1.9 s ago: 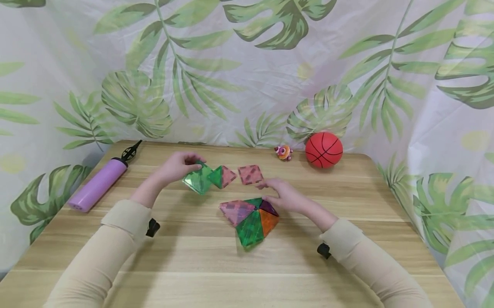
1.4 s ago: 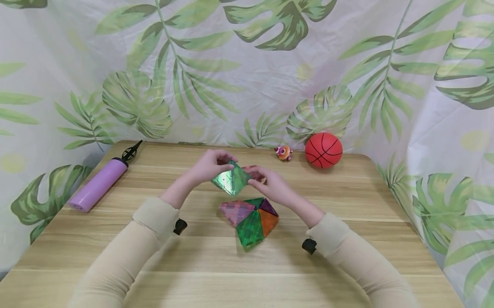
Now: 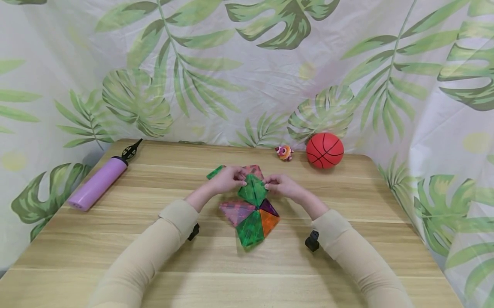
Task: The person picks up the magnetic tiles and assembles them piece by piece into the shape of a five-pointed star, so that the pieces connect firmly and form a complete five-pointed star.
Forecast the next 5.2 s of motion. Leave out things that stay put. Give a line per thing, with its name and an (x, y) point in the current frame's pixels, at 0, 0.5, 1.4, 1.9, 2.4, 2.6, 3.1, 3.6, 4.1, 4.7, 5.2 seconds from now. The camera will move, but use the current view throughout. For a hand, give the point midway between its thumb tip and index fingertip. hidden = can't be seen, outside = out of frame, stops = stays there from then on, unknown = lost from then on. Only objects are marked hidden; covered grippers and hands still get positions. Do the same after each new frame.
green magnetic tile pair: (253, 190) (252, 193) (250, 193) (249, 193) (246, 196) (243, 199) (242, 202) (238, 207) (236, 210) stops
green and pink magnetic tile pair: (218, 173) (218, 173) (223, 176) (223, 176) (219, 180) (217, 182) (215, 183) (214, 184) (214, 184) (217, 177) (240, 178)
left hand: (238, 179) (238, 184) (215, 168) (215, 171) (211, 175) (209, 177) (206, 178) (206, 180) (204, 179) (210, 166) (234, 165)
right hand: (255, 185) (252, 191) (247, 197) (243, 204) (246, 206) (246, 208) (248, 209) (249, 210) (248, 211) (247, 192) (244, 175)

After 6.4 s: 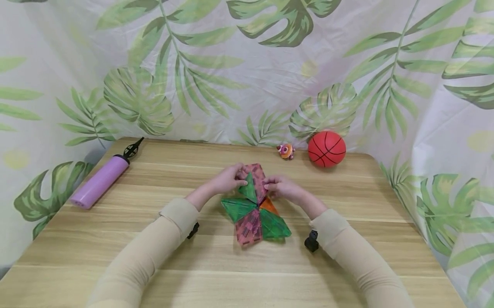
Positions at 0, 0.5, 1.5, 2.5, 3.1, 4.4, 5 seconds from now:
green magnetic tile pair: (238, 209) (236, 211) (230, 217) (234, 221) (237, 221) stops
green and pink magnetic tile pair: (254, 189) (252, 192) (241, 193) (237, 197) (236, 199) stops
pink magnetic tile pair: (252, 171) (252, 171) (261, 174) (266, 176) (266, 173) (259, 186) (258, 190)
left hand: (239, 178) (240, 178) (229, 186) (221, 192) (221, 192) (244, 180) (243, 187)
right hand: (254, 186) (250, 190) (262, 182) (255, 176) (254, 174) (256, 178) (252, 183)

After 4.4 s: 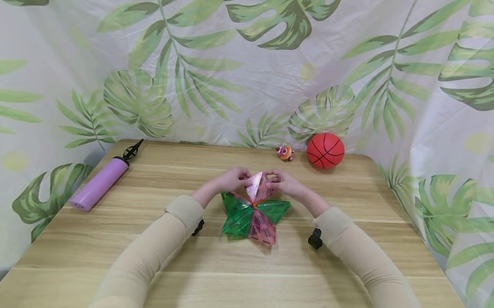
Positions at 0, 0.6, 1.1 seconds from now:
left hand: (243, 182) (242, 188) (218, 188)
right hand: (255, 179) (252, 184) (270, 195)

